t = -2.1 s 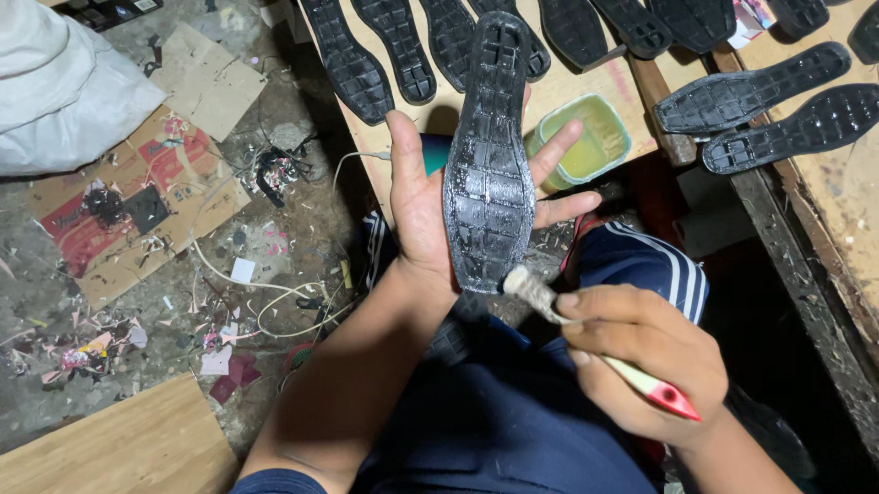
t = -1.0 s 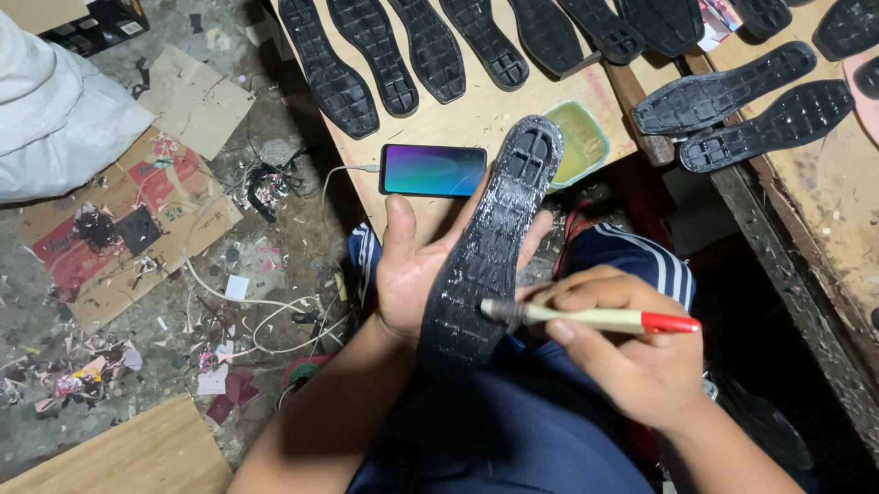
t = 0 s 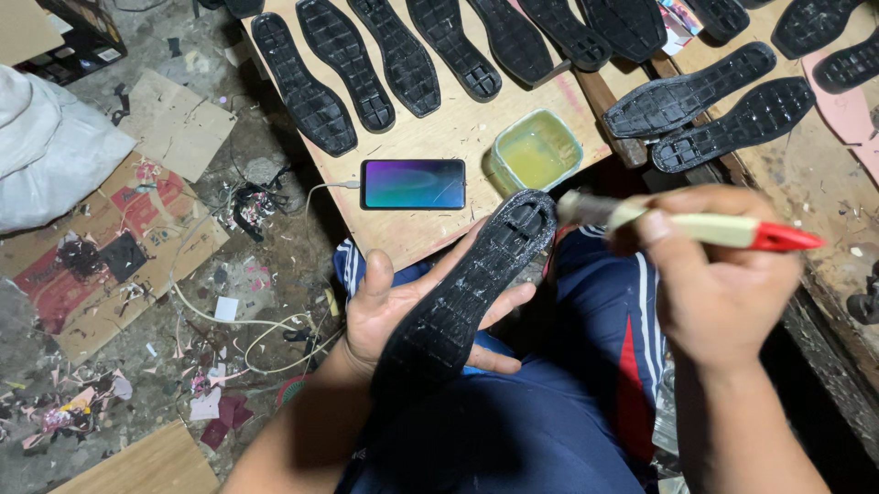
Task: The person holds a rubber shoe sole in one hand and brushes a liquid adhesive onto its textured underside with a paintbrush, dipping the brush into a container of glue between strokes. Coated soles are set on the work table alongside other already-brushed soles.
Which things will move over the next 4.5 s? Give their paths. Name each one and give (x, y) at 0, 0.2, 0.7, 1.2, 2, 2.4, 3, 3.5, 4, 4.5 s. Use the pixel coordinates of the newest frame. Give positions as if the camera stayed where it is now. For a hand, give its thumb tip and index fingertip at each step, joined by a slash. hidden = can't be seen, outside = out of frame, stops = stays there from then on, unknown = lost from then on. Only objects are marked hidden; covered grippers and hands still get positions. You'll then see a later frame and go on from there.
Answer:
red-tipped paintbrush: (687, 225) (620, 244) (612, 268) (597, 283) (790, 257) (870, 180) (871, 168) (819, 195) (633, 157) (687, 219)
black rubber shoe sole: (464, 292) (473, 294) (473, 293) (510, 264) (714, 233) (793, 167) (784, 167) stops
pale green plastic glue container: (536, 154) (536, 154) (536, 154) (536, 154) (536, 154) (536, 154) (536, 154) (536, 154) (536, 154) (570, 194)
left hand: (368, 249)/(494, 226) (386, 253)/(504, 231) (394, 248)/(500, 225) (442, 183)/(540, 186) (607, 229)/(629, 240) (729, 184)/(708, 181) (717, 181)/(688, 181) (465, 306)/(461, 273) (522, 250)/(464, 180) (549, 238)/(529, 152)
right hand: (656, 222)/(670, 211) (598, 250)/(609, 231) (591, 271)/(600, 252) (611, 247)/(565, 237) (865, 194)/(815, 205) outside outside/(863, 112) outside/(815, 164) (644, 156)/(633, 142) (684, 226)/(689, 208)

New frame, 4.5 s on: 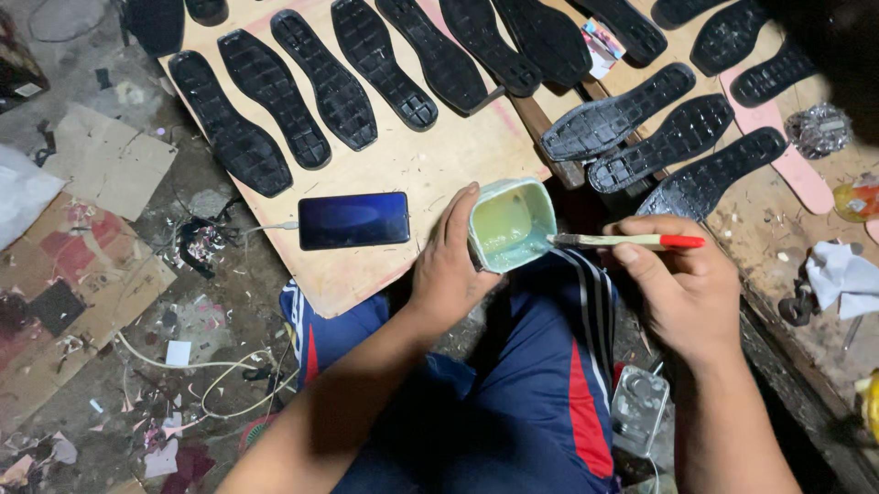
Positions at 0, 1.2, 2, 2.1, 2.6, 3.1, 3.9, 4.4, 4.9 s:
red-tipped paintbrush: (626, 240) (536, 304) (574, 283) (561, 296) (526, 292) (536, 298) (529, 288) (616, 289) (591, 288)
pale green plastic glue container: (511, 225) (533, 300) (520, 287) (517, 288) (511, 279) (507, 280) (507, 280) (471, 211) (463, 178)
left hand: (500, 263)/(471, 182) (523, 326)/(512, 259) (511, 324)/(481, 240) (509, 325)/(477, 241) (511, 313)/(468, 245) (504, 308)/(467, 249) (506, 309)/(470, 255) (489, 244)/(420, 180) (480, 237)/(410, 175)
right hand: (623, 248)/(627, 229) (530, 318)/(529, 305) (586, 289)/(571, 282) (563, 302)/(556, 286) (532, 295)/(536, 284) (553, 292)/(546, 285) (544, 285)/(536, 279) (664, 271)/(638, 260) (636, 284)/(608, 272)

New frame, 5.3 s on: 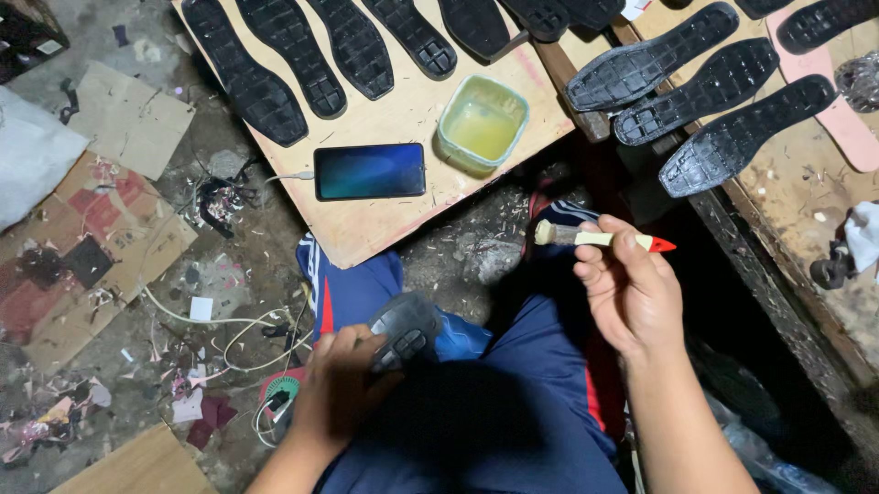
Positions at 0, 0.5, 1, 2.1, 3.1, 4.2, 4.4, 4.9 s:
red-tipped paintbrush: (604, 239) (611, 243) (616, 273) (600, 287) (608, 283) (562, 285) (598, 264) (576, 280)
black rubber shoe sole: (385, 350) (359, 362) (386, 364) (418, 362) (430, 359) stops
left hand: (393, 377)/(384, 338) (368, 360)/(350, 336) (361, 372)/(425, 281) (393, 387)/(448, 267) (415, 386)/(458, 274) (396, 361)/(454, 260) (415, 355)/(457, 262) (406, 367)/(459, 260)
right hand: (630, 235)/(605, 222) (631, 238)/(605, 227) (624, 278)/(609, 269) (566, 296)/(576, 282) (558, 284)/(584, 268) (551, 302)/(565, 268) (569, 276)/(590, 255) (548, 288)/(573, 263)

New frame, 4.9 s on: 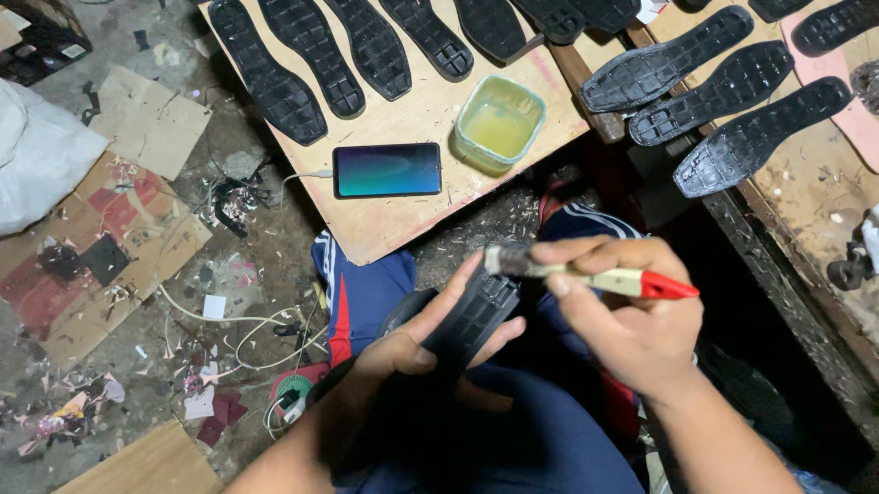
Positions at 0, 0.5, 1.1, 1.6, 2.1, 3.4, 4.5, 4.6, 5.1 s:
red-tipped paintbrush: (593, 276) (614, 276) (532, 116) (542, 113) (605, 212) (592, 273) (575, 305) (595, 307) (566, 356)
black rubber shoe sole: (442, 350) (423, 334) (397, 325) (390, 317) (407, 302) (429, 278) (449, 235) stops
left hand: (425, 358)/(474, 258) (389, 338)/(456, 243) (368, 329)/(417, 250) (352, 331)/(408, 244) (358, 332)/(440, 231) (377, 314)/(461, 200) (385, 258)/(471, 175) (388, 263)/(480, 176) (400, 265)/(476, 178)
right hand: (564, 284)/(591, 259) (578, 276)/(612, 255) (522, 126)/(530, 111) (530, 125)/(538, 107) (586, 229)/(592, 212) (570, 289)/(574, 263) (571, 324)/(570, 301) (589, 324)/(587, 310) (546, 368)/(543, 350)

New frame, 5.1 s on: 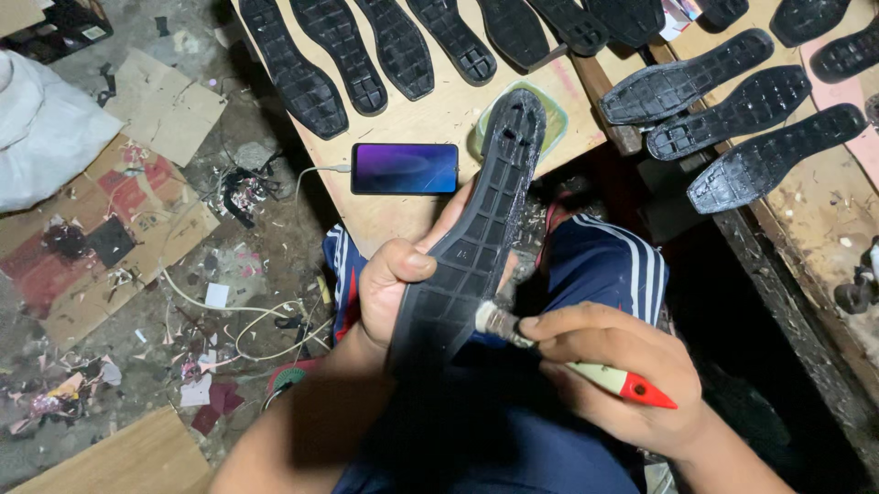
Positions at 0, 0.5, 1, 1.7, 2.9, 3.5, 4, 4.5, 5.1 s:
red-tipped paintbrush: (577, 361) (676, 186) (538, 124) (626, 205) (605, 347) (595, 347) (569, 351) (573, 363) (560, 364)
black rubber shoe sole: (470, 239) (458, 271) (407, 274) (435, 212) (483, 167) (511, 181) (530, 202) (513, 190) (498, 172)
left hand: (420, 261)/(496, 181) (400, 303)/(483, 212) (351, 318)/(431, 219) (390, 230)/(456, 145) (431, 195)/(490, 93) (463, 195)/(521, 104) (487, 204)/(545, 136) (476, 193)/(516, 114) (450, 177)/(493, 87)
right hand: (556, 372)/(555, 353) (653, 190)/(660, 160) (517, 135)/(524, 118) (604, 221)/(596, 202) (572, 346)/(576, 326) (569, 349)/(576, 323) (558, 363)/(552, 338) (540, 365)/(546, 337) (548, 379)/(544, 354)

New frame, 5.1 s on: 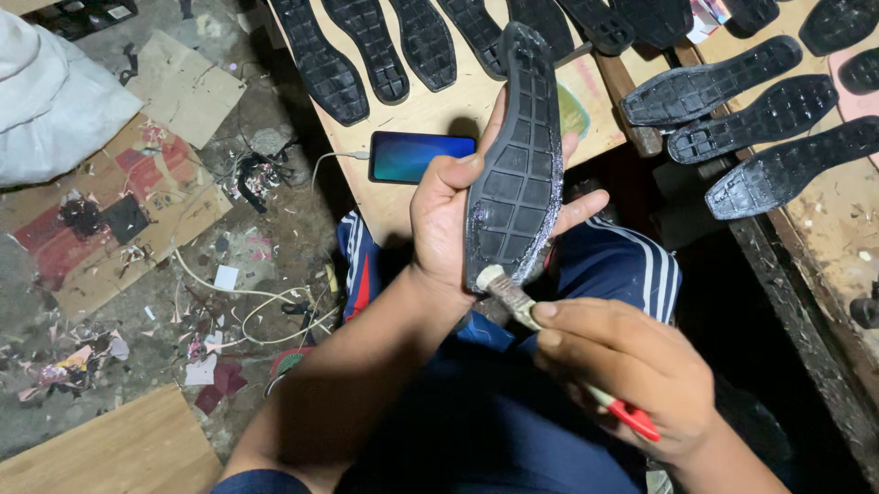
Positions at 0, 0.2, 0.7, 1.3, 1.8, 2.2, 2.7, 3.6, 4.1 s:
red-tipped paintbrush: (570, 357) (597, 387) (580, 349) (584, 340) (639, 127) (559, 121) (608, 150) (575, 287) (546, 343)
black rubber shoe sole: (518, 165) (508, 162) (523, 166) (537, 188) (445, 196) (408, 230) (440, 235) (490, 204) (492, 202)
left hand: (470, 166)/(518, 80) (463, 169)/(515, 76) (471, 180)/(532, 84) (478, 170)/(547, 119) (330, 194)/(443, 133) (297, 221)/(413, 159) (352, 210)/(448, 164) (415, 200)/(478, 137) (395, 190)/(490, 145)
right hand: (557, 372)/(555, 346) (570, 385)/(564, 355) (570, 366)/(568, 343) (566, 349)/(570, 322) (618, 136)/(624, 118) (543, 129)/(551, 115) (606, 139)/(601, 144) (536, 284)/(541, 269) (506, 340)/(512, 318)

